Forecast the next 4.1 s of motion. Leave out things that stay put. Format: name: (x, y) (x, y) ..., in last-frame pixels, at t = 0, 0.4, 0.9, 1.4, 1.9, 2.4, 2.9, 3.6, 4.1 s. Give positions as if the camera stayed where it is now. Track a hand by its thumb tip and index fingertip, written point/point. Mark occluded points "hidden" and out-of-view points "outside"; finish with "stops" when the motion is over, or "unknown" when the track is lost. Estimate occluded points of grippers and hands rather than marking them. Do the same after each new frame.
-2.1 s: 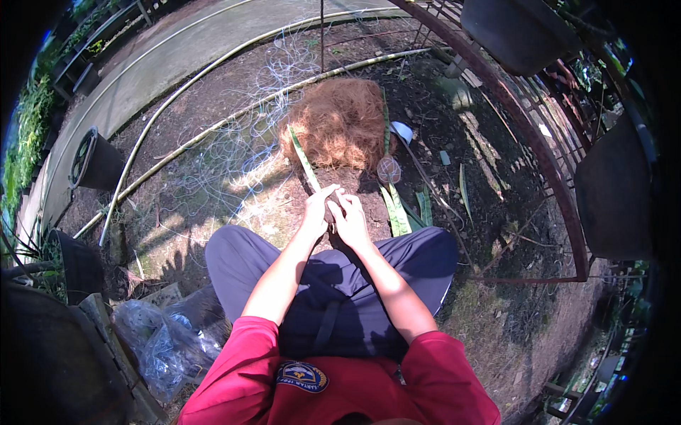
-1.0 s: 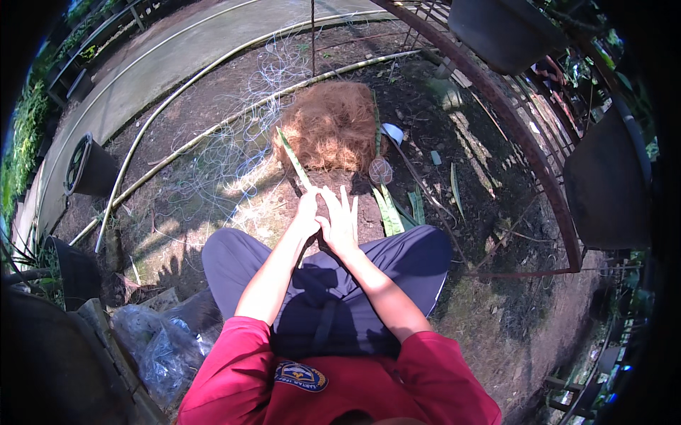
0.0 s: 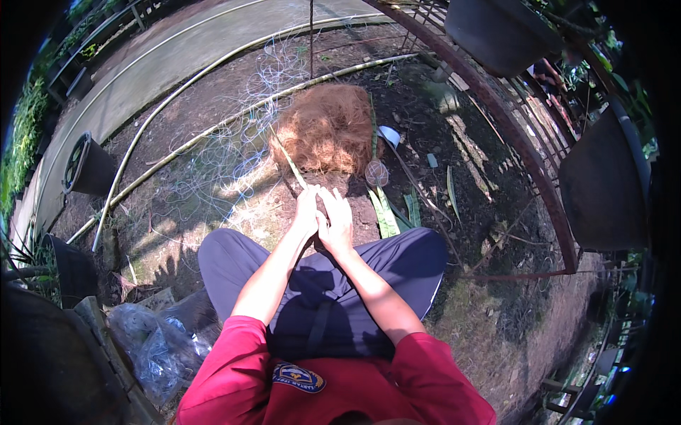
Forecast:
left hand: (312, 183)/(317, 188) (298, 178)/(315, 183) (313, 180)/(316, 184) (314, 179)/(319, 190) (307, 177)/(316, 184) (302, 174)/(321, 180) (308, 178)/(312, 189) (300, 174)/(314, 185) (315, 187)/(316, 193)
right hand: (320, 213)/(322, 191) (323, 205)/(327, 187) (313, 215)/(321, 188) (314, 218)/(316, 194) (313, 218)/(316, 192) (317, 209)/(328, 186) (313, 219)/(311, 197) (314, 217)/(312, 193) (317, 224)/(307, 208)

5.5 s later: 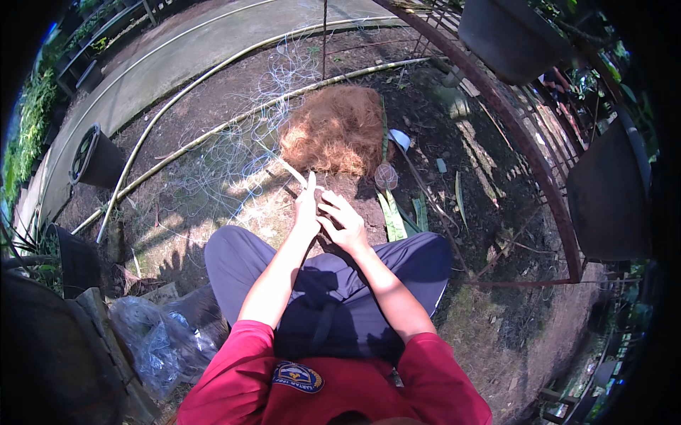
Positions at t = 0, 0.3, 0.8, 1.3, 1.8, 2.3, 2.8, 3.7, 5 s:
soil ball with snake plant leaf cutting: (320, 199) (332, 191) (313, 200) (307, 203) (309, 200) (325, 208) (310, 206) (326, 208) (317, 202)
left hand: (309, 176)/(318, 187) (304, 173)/(330, 178) (309, 181)/(313, 186) (303, 185)/(305, 188) (291, 176)/(314, 187) (328, 189)/(332, 192) (311, 189)/(309, 189) (333, 195)/(336, 187) (314, 183)/(322, 184)
right hand: (322, 218)/(323, 201) (336, 203)/(345, 187) (334, 203)/(340, 189) (330, 209)/(325, 190) (324, 208)/(326, 207) (357, 191)/(355, 189) (341, 210)/(342, 196) (348, 199)/(347, 191) (312, 220)/(323, 189)

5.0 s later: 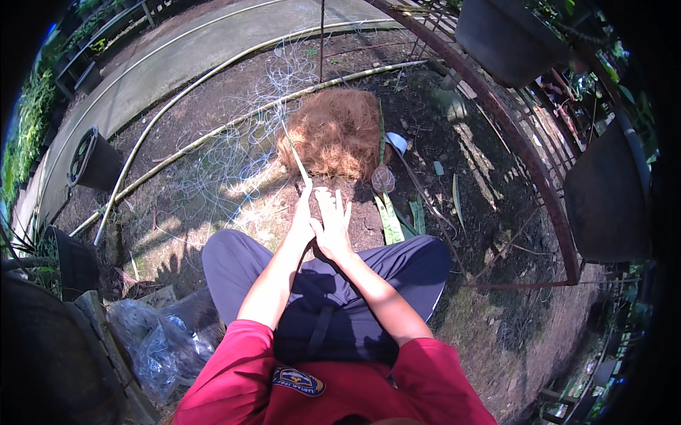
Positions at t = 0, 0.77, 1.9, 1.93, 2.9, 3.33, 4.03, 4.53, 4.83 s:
left hand: (311, 186)/(320, 187) (326, 190)/(334, 191) (318, 188)/(321, 191) (317, 189)/(319, 191) (313, 187)/(315, 187) (303, 181)/(307, 188) (300, 176)/(313, 181) (308, 183)/(310, 191) (300, 178)/(305, 188)
right hand: (309, 222)/(320, 192) (332, 205)/(334, 192) (320, 226)/(319, 200) (321, 227)/(319, 200) (317, 218)/(324, 207) (317, 218)/(318, 203) (329, 205)/(329, 197) (319, 215)/(319, 212) (335, 205)/(333, 201)

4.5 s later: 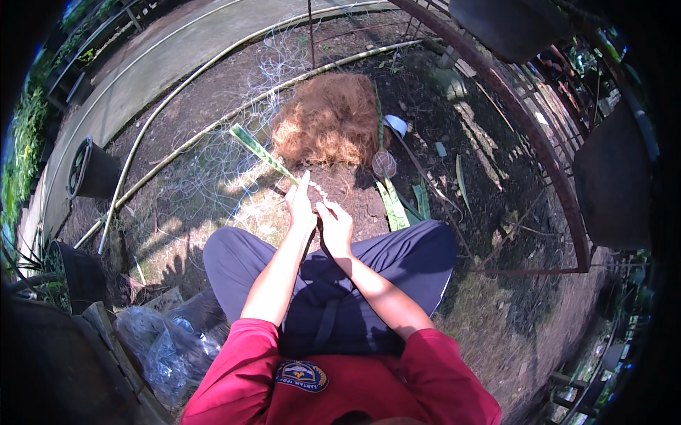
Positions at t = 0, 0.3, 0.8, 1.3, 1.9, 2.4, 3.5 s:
left hand: (304, 175)/(307, 182) (296, 170)/(302, 179) (302, 179)/(304, 184) (300, 174)/(316, 177) (322, 181)/(332, 176) (312, 178)/(319, 179) (316, 174)/(319, 179)
right hand: (318, 207)/(319, 203) (335, 194)/(333, 190) (322, 193)/(321, 185) (340, 193)/(339, 190) (334, 195)/(334, 187) (318, 208)/(322, 188) (313, 212)/(320, 182)

